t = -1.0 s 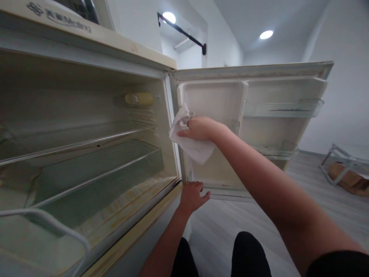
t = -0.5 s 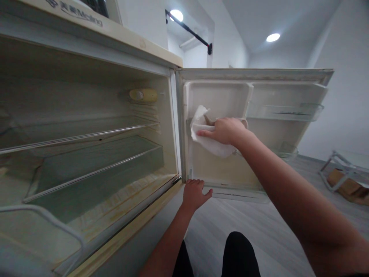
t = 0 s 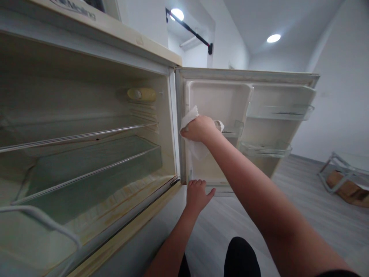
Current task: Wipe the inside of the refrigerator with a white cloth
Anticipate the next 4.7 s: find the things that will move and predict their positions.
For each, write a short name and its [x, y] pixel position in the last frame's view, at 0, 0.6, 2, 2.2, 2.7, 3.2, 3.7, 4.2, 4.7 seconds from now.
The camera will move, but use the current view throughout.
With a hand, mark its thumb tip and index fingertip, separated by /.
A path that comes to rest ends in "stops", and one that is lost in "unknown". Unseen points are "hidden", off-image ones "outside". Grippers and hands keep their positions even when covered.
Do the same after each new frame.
white cloth: [196, 129] [197, 122] hidden [188, 131] [195, 129] [189, 127] [203, 126] [195, 129] [192, 129]
left hand: [213, 189]/[205, 188] [213, 188]/[207, 187] [204, 198]/[196, 197] [205, 198]/[196, 197] [210, 193]/[203, 192] [208, 194]/[200, 194] [210, 192]/[204, 192] [208, 194]/[200, 194] [206, 196]/[198, 196]

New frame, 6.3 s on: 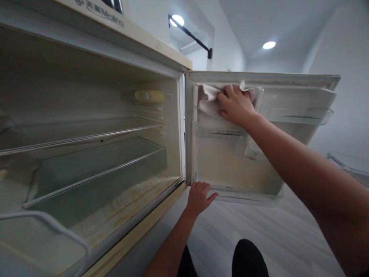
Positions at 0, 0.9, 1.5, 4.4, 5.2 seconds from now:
white cloth: [214, 101] [220, 118] [198, 105] [277, 104] [294, 101]
left hand: [217, 194]/[209, 192] [216, 195]/[207, 194] [216, 195]/[207, 194] [216, 192]/[208, 193] [208, 197]/[200, 197]
right hand: [218, 110]/[219, 99] [223, 127]/[223, 122] [200, 115]/[199, 103] [277, 107]/[285, 105] [296, 119]/[292, 118]

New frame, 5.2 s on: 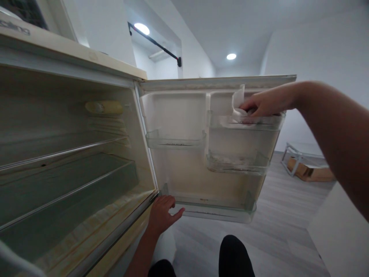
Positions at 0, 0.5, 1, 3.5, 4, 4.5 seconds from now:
white cloth: [240, 107] [223, 109] [222, 126] hidden hidden [231, 149]
left hand: [183, 208]/[174, 210] [183, 208]/[174, 210] [187, 205]/[178, 208] [183, 205]/[181, 205] [187, 208]/[177, 210] [183, 209]/[173, 211]
right hand: [243, 122]/[242, 121] [224, 126]/[218, 123] [229, 128]/[222, 114] unknown

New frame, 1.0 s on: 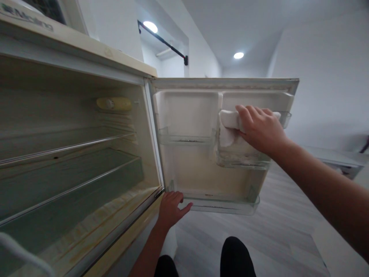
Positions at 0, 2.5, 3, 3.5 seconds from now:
white cloth: [232, 125] hidden hidden [241, 148]

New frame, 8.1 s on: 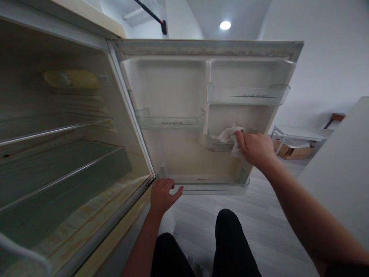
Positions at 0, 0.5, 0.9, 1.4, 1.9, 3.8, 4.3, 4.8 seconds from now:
white cloth: [232, 138] [204, 140] [241, 148] [213, 142] [217, 171] [243, 156] [251, 157] [259, 157]
right hand: [237, 134]/[242, 145] [209, 154]/[205, 138] [246, 143]/[242, 136] [217, 142]/[215, 138] [211, 169]/[208, 160] [248, 136]/[242, 136] unknown

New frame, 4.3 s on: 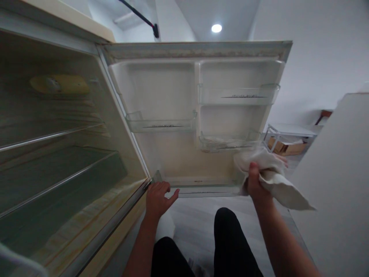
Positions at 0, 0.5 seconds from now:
white cloth: [244, 153] [252, 154]

